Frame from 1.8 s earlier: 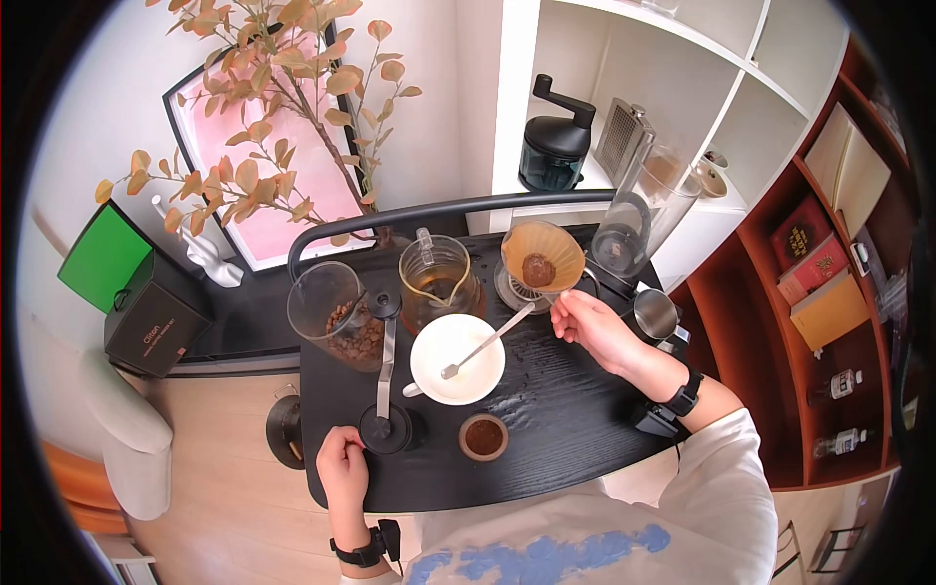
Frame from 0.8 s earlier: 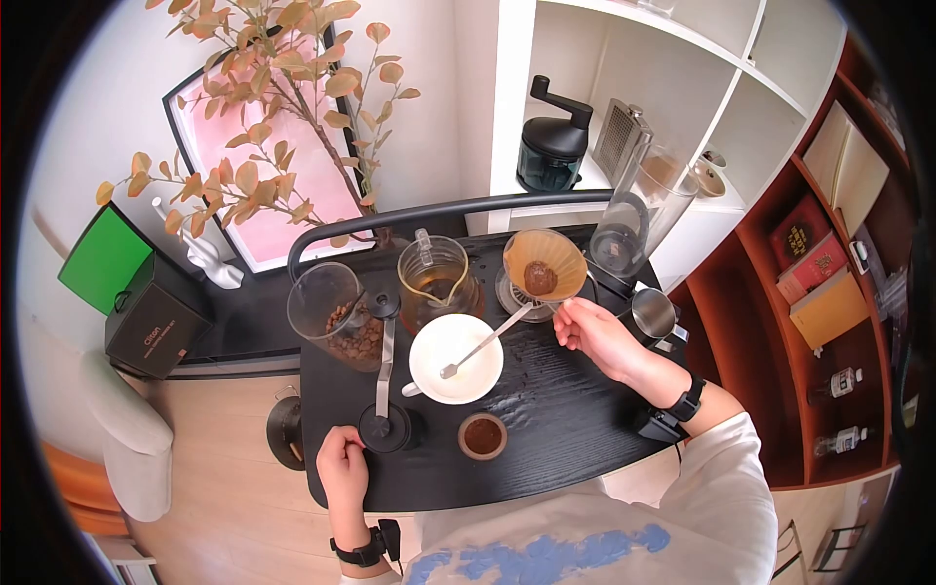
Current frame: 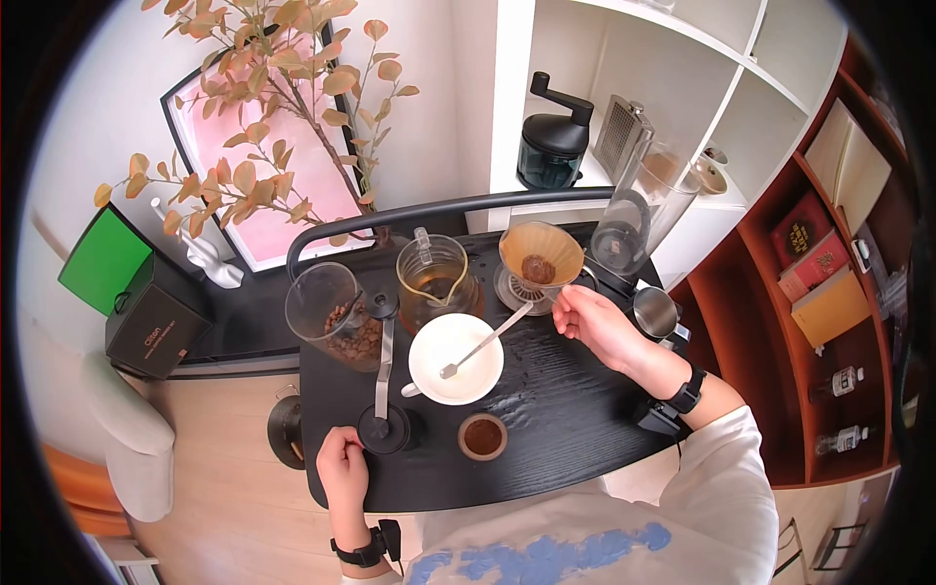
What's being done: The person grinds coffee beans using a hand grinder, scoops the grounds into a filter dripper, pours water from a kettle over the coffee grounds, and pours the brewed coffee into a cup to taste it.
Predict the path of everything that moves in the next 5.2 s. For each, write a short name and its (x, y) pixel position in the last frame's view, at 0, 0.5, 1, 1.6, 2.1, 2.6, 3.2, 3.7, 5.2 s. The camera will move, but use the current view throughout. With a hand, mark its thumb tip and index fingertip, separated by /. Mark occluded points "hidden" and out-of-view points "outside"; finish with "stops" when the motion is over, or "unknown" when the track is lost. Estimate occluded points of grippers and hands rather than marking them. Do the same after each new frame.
glass dripper with brown paper filter: (540, 263) (541, 263) (540, 264) (542, 265) (540, 264) (540, 259) (548, 257) (555, 256) (430, 229)
right hand: (566, 286)/(561, 311) (566, 290)/(561, 313) (566, 293)/(561, 317) (565, 293)/(562, 316) (564, 292)/(563, 315) (569, 283)/(565, 308) (576, 282)/(580, 305) (594, 280)/(592, 310) (533, 307)/(530, 247)

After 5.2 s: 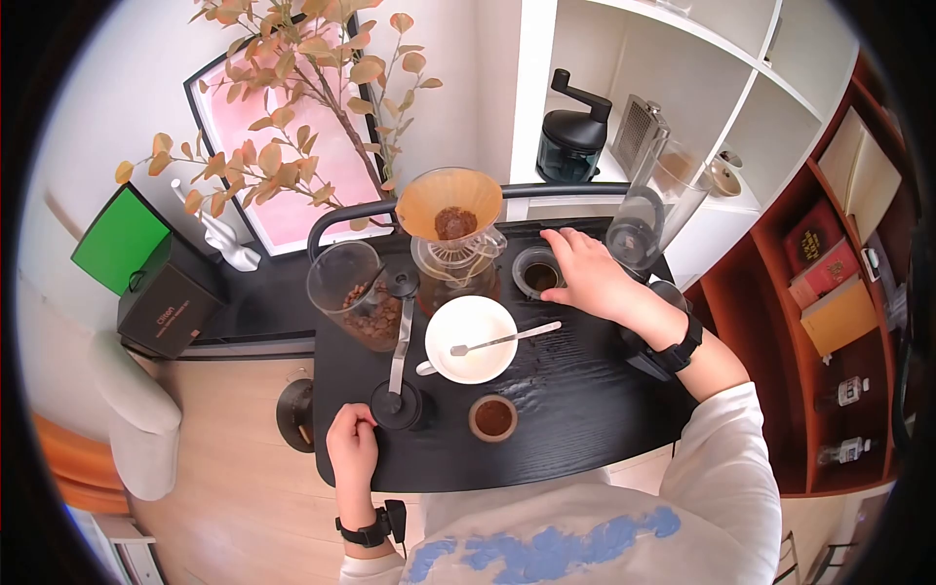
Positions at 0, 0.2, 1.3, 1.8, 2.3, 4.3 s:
small clear glass cup: (537, 272) (537, 272) (534, 281) (540, 269) (524, 287) (526, 270)
right hand: (548, 294)/(547, 236) (553, 301)/(544, 238) (543, 317)/(538, 249) (548, 307)/(545, 236) (542, 324)/(520, 250) (545, 286)/(531, 237)

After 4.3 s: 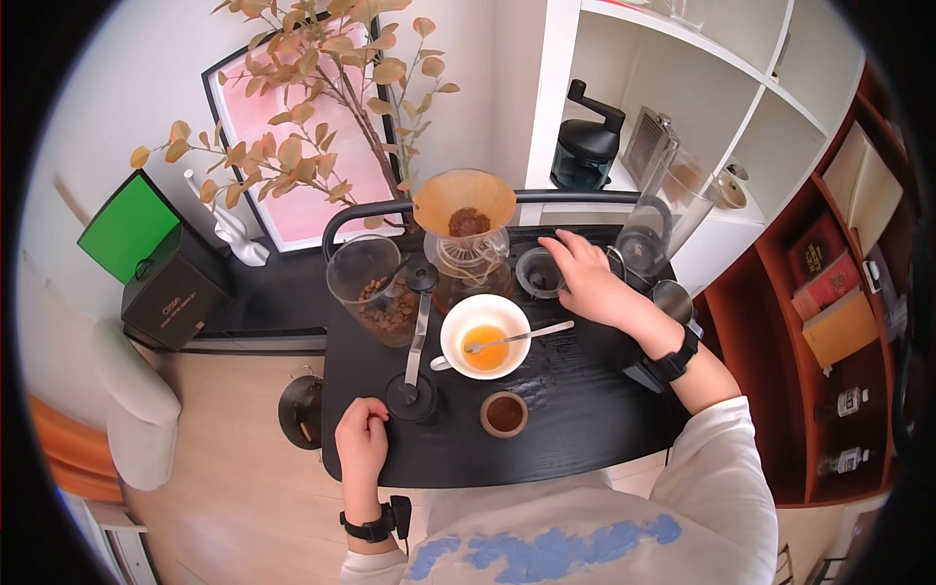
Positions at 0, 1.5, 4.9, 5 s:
glass dripper with brown paper filter: (465, 214) (552, 240) stops
small cup of coffee grounds: (503, 414) (503, 414) (535, 405) (544, 392)
right hand: (557, 289)/(546, 240) (575, 267)/(567, 281) (553, 426)/(530, 394) (561, 413)/(542, 379)

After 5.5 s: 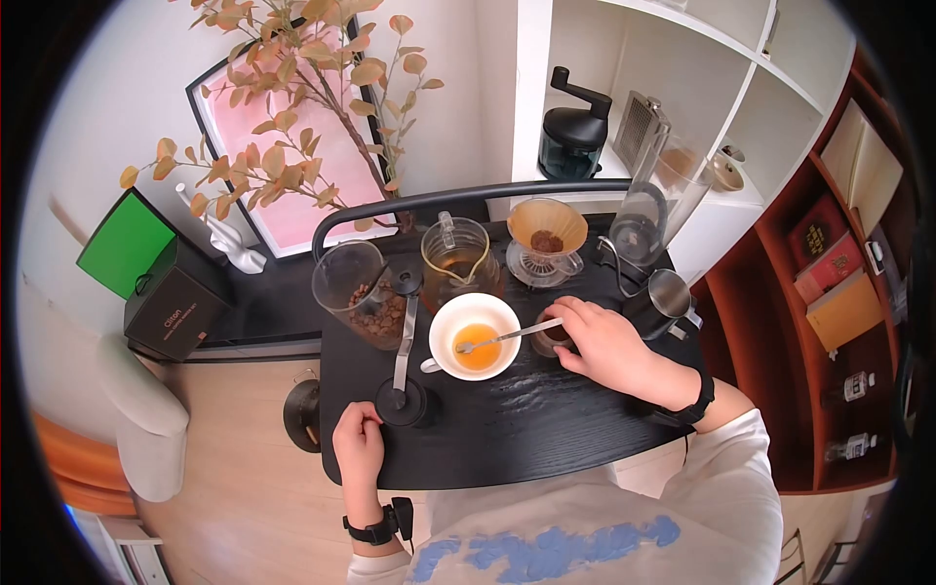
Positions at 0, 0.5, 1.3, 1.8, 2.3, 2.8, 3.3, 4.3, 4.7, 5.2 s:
small cup of coffee grounds: (550, 333) (561, 307) (585, 287) stops
metal gooseneck kettle: (660, 303) (660, 303) (660, 303) (654, 303) (650, 312) (639, 328) (642, 337) (634, 379) (635, 387) (661, 321)
right hand: (563, 353)/(554, 315) (568, 323)/(567, 281) (600, 297)/(605, 266) (658, 318)/(678, 266) (650, 324)/(668, 271) (645, 343)/(661, 293) (646, 350)/(665, 300) (635, 401)/(646, 341) (639, 411)/(646, 352) (663, 332)/(683, 287)

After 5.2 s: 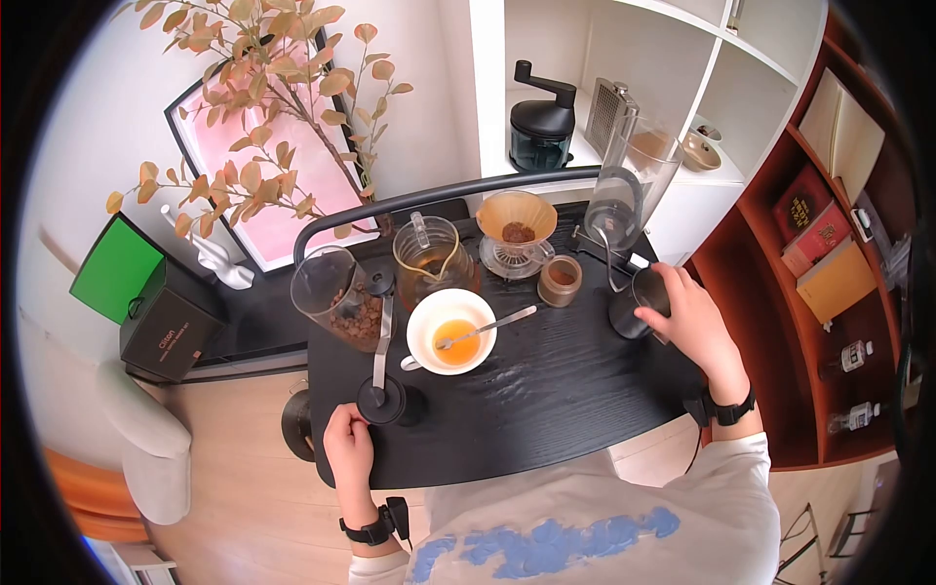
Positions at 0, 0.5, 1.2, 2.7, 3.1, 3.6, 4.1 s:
metal gooseneck kettle: (638, 303) (620, 274) stops
white cup with handle: (450, 331) (450, 331) (450, 331) (455, 338) (468, 338) (489, 372) (486, 373)
right hand: (642, 314)/(659, 267) (628, 283)/(640, 238) (522, 355)/(517, 282) (478, 385)/(470, 287) (488, 385)/(485, 285) (525, 412)/(489, 322) (522, 414)/(484, 325)

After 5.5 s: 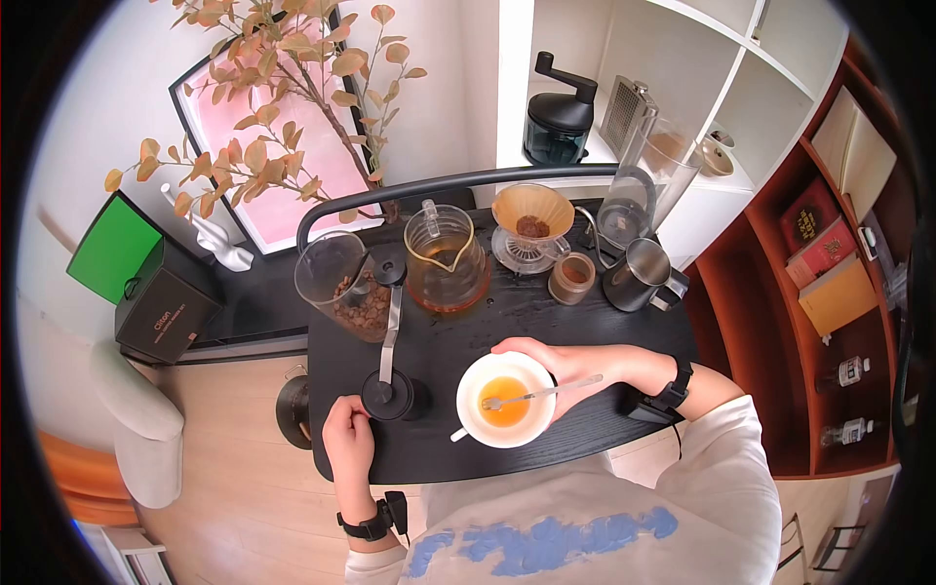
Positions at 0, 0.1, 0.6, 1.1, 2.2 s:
long metal spoon: (543, 392) (543, 392) (543, 392) (538, 371) (549, 360)
left hand: (354, 414)/(361, 409) (354, 414)/(361, 409) (353, 416)/(361, 411) (396, 441)/(405, 437) (480, 439)/(483, 431)
right hand: (546, 430)/(494, 354) (545, 430)/(494, 354) (546, 415)/(502, 336) (562, 364)/(547, 334) (563, 356)/(553, 357)

